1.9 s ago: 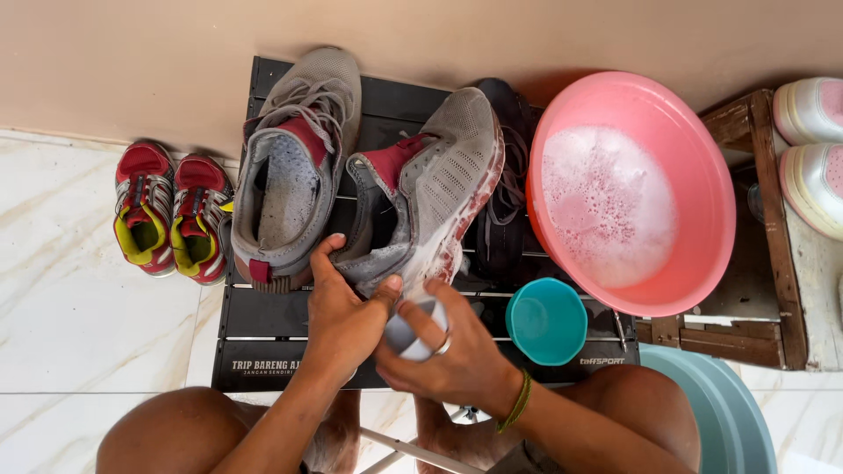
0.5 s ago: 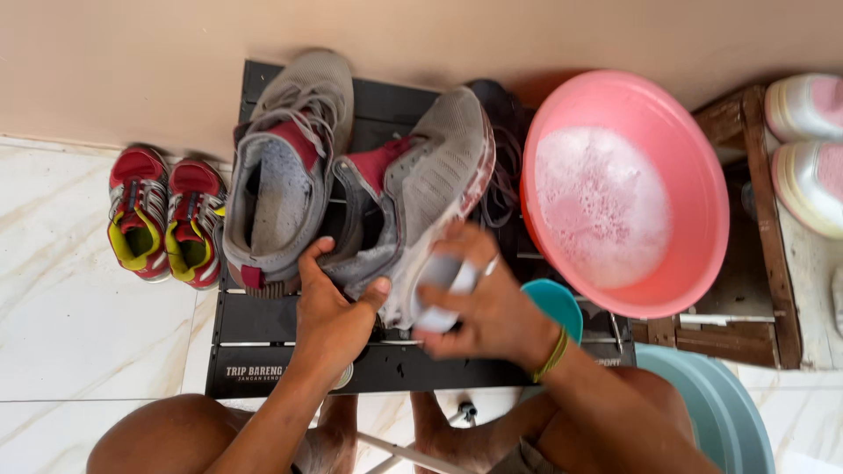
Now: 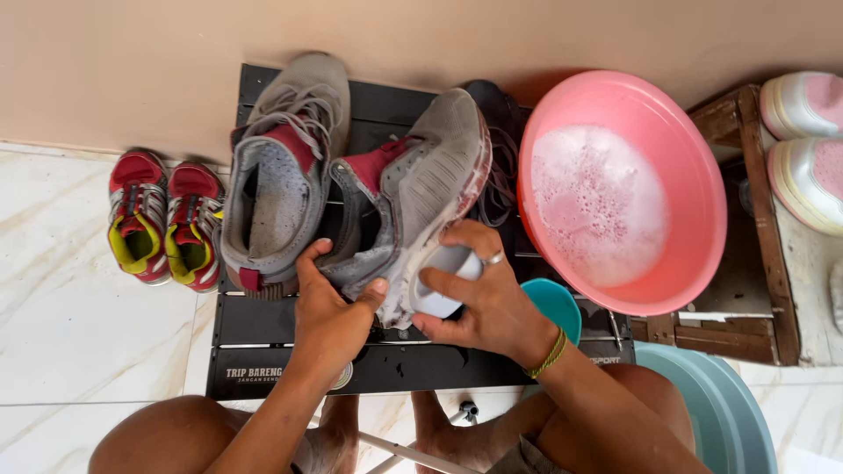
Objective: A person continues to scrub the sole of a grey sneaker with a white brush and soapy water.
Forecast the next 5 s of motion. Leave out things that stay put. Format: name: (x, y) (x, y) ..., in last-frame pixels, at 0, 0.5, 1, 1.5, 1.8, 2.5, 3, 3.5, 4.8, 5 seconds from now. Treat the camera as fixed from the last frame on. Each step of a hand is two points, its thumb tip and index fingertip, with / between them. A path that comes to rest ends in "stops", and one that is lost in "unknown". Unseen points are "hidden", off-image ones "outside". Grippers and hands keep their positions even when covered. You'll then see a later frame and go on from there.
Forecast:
white scrub brush with loop handle: (445, 279) (432, 303) (448, 249) (457, 214) (441, 228) (449, 276) (461, 256) (481, 213) (491, 266) (503, 255)
left hand: (384, 280)/(329, 243) (383, 281)/(329, 246) (379, 277)/(327, 241) (387, 281)/(334, 244) (387, 283)/(334, 246) (384, 278)/(332, 239) (383, 276)/(330, 238) (382, 279)/(329, 242) (395, 263)/(375, 274) (388, 254)/(375, 260)
right hand: (410, 317)/(422, 280) (401, 344)/(407, 312) (413, 286)/(428, 242) (480, 200)/(476, 180) (425, 256)/(439, 176) (433, 311)/(443, 240) (445, 291)/(460, 222) (457, 244)/(489, 172) (474, 284)/(509, 221) (485, 282)/(528, 210)

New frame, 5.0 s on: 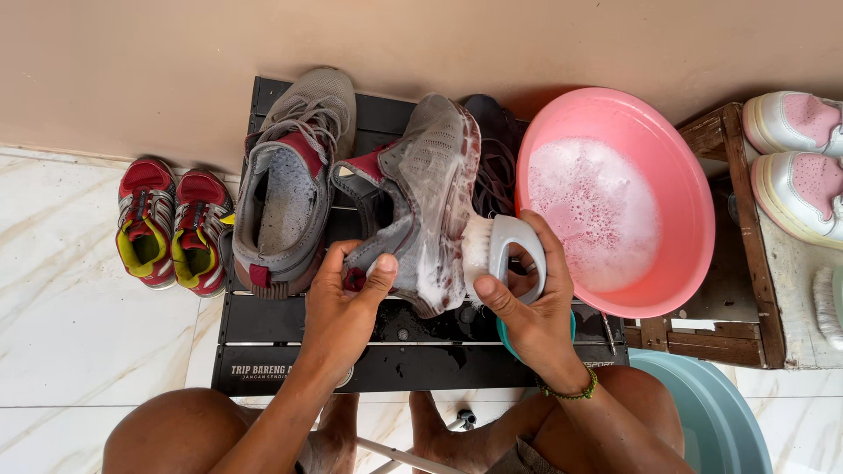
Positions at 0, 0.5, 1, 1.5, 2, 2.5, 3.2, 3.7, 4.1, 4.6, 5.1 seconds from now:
soapy grey sneaker without laces: (416, 207) (447, 230) (428, 210) (433, 188) (437, 192) (433, 191) (428, 193) (438, 206) (442, 212) (436, 206) (434, 200)
white scrub brush with loop handle: (501, 259) (617, 241) (584, 204) (572, 244) (478, 304) (469, 303) (540, 263) (519, 310) (528, 320) (548, 316) (529, 301)
left hand: (392, 258)/(379, 264) (468, 319)/(409, 249) (467, 299)/(442, 234) (438, 233)/(451, 206) (432, 247)/(439, 228) (428, 247)/(435, 223) (453, 253)/(433, 222) (451, 257)/(469, 251) (434, 266)/(477, 259) (427, 255)/(464, 247) (416, 250)/(451, 236)
right hand: (484, 285)/(525, 218) (610, 270)/(658, 180) (555, 245)/(640, 147) (527, 279)/(633, 211) (439, 333)/(521, 279) (431, 330)/(515, 279) (521, 287)/(567, 251) (499, 306)/(521, 299) (497, 339)/(537, 311) (529, 315)/(558, 295) (488, 315)/(576, 287)

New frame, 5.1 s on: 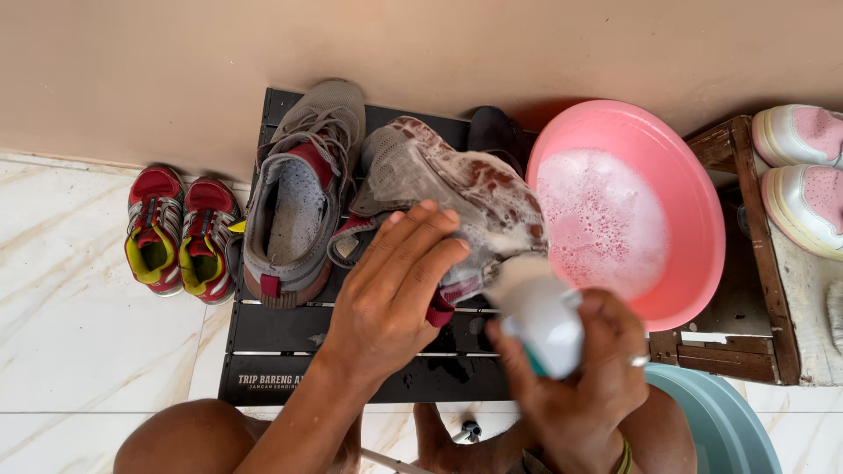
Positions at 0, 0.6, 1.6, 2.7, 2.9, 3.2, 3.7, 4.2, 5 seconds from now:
white scrub brush with loop handle: (537, 312) (492, 303) (507, 312) (535, 300) (532, 301) (512, 303) (524, 301) (519, 302) (506, 307)
left hand: (426, 260)/(461, 246) (426, 246)/(442, 226) (419, 250)/(463, 241) (433, 247)/(472, 245) (435, 245)/(474, 244) (427, 238)/(467, 235) (426, 240)/(467, 239) (437, 239)/(469, 238) (432, 237)/(464, 238)
right hand: (496, 326)/(586, 299) (449, 331)/(531, 285) (464, 329)/(547, 287) (528, 299)/(521, 280) (537, 298)/(529, 280) (519, 295)/(507, 278) (519, 301)/(536, 267) (506, 301)/(533, 282) (500, 302)/(510, 271)

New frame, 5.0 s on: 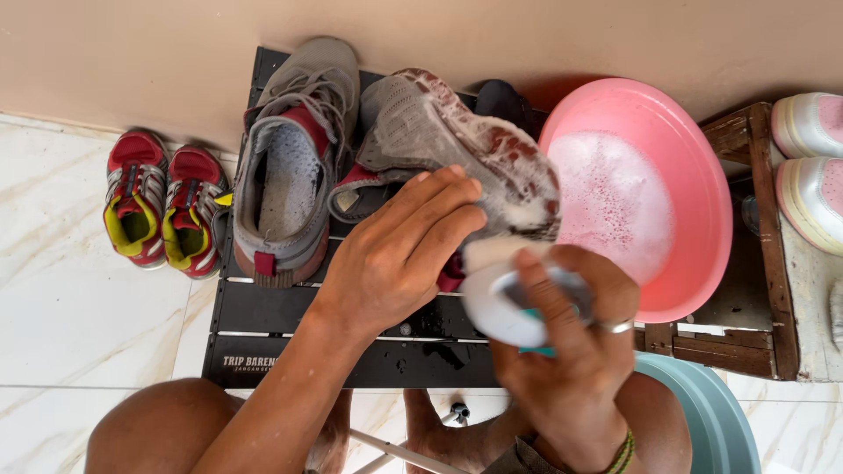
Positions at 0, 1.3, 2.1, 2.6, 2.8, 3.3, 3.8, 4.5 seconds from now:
white scrub brush with loop handle: (518, 294) (560, 264) (525, 302) (563, 272) (565, 268) (549, 282) (516, 289) (526, 273)
left hand: (442, 216)/(476, 218) (443, 214)/(468, 213) (426, 218)/(470, 220) (421, 216)/(470, 217) (432, 221)/(472, 222) (426, 219)/(469, 222) (423, 217)/(461, 214) (424, 209)/(466, 214)
right hand: (510, 288)/(524, 256) (559, 276)/(586, 226) (519, 330)/(543, 251) (554, 289)/(576, 224) (555, 288)/(582, 219) (548, 319)/(547, 227) (475, 307)/(562, 260) (533, 283)/(566, 237)

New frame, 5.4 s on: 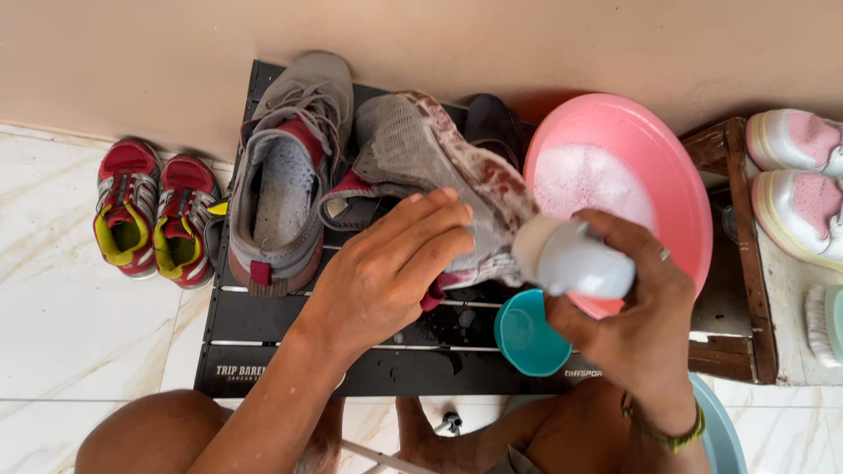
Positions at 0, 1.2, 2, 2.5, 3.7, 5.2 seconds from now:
soapy grey sneaker without laces: (433, 192) (460, 204) (427, 239) (425, 233) stops
white scrub brush with loop handle: (572, 258) (631, 270) (516, 293) (509, 276) (503, 276) (477, 312)
left hand: (430, 238)/(464, 241) (486, 276)/(458, 252) (462, 326)/(400, 258) (461, 321)/(395, 257) (457, 316)/(402, 257) (470, 300)/(396, 253)
right hand: (559, 295)/(584, 220) (573, 292)/(680, 247) (489, 309)/(521, 267) (491, 281)/(509, 254) (503, 288)/(506, 241) (468, 315)/(475, 291)

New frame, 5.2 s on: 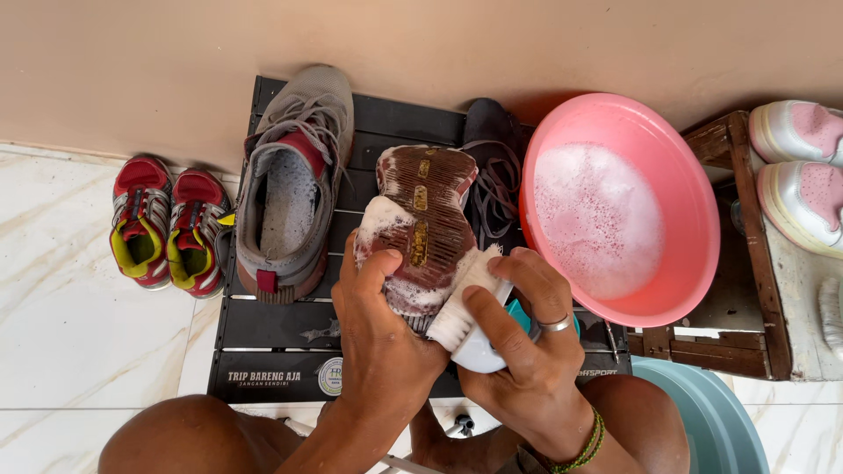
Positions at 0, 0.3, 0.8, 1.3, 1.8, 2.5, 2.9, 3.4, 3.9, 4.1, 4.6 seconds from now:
soapy grey sneaker without laces: (420, 234) (421, 233) (421, 234) (419, 230) (419, 229) (419, 227) (416, 228) (406, 218) stops
white scrub brush with loop handle: (474, 313) (481, 308) (477, 311) (479, 306) (483, 295) (499, 262) (480, 306) (475, 263) (431, 344) (452, 293) (448, 301)
left hand: (468, 302)/(394, 258) (461, 307)/(391, 257) (477, 305)/(392, 259) (476, 304)/(390, 256) (469, 308)/(387, 253) (446, 315)/(391, 249) (436, 323)/(384, 255) (407, 254)/(349, 239) (416, 254)/(334, 232) (416, 252)/(333, 233) (414, 255)/(344, 233)
right hand: (466, 317)/(471, 293) (467, 316)/(484, 282) (465, 318)/(477, 295) (474, 314)/(478, 292) (468, 312)/(480, 277) (495, 269)/(495, 234) (470, 322)/(480, 266) (464, 294)/(496, 222) (434, 340)/(411, 310) (436, 287)/(448, 253) (416, 333)/(441, 274)

